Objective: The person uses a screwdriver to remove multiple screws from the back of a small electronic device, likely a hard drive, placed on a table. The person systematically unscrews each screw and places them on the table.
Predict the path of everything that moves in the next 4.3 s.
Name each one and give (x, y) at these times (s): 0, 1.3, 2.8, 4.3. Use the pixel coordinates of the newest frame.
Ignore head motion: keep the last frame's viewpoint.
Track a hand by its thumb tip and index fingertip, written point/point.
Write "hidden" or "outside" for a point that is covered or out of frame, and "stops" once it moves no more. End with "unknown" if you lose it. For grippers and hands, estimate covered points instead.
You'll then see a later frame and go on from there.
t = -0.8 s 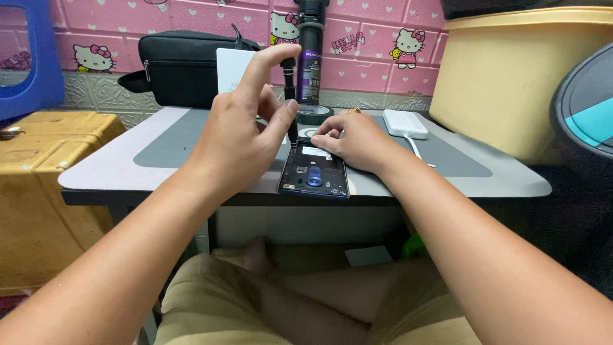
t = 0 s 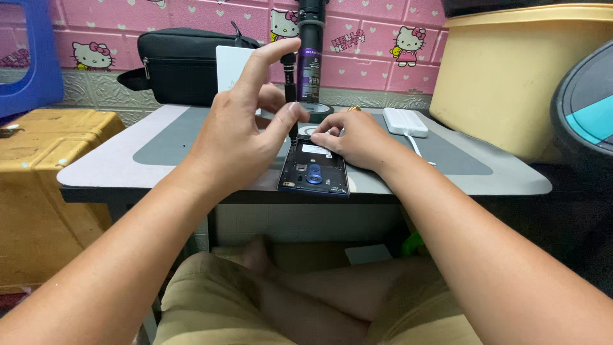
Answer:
black precision screwdriver: (291, 97) (224, 67) (265, 114) (278, 109)
left hand: (296, 106)/(298, 44) (239, 78)/(213, 62) (277, 126)/(260, 61) (273, 115)/(286, 47)

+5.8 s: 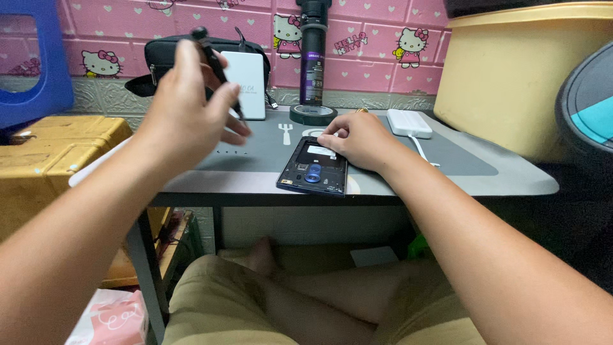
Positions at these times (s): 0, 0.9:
black precision screwdriver: (221, 79) (276, 115)
left hand: (238, 85)/(219, 70) (275, 134)/(282, 57)

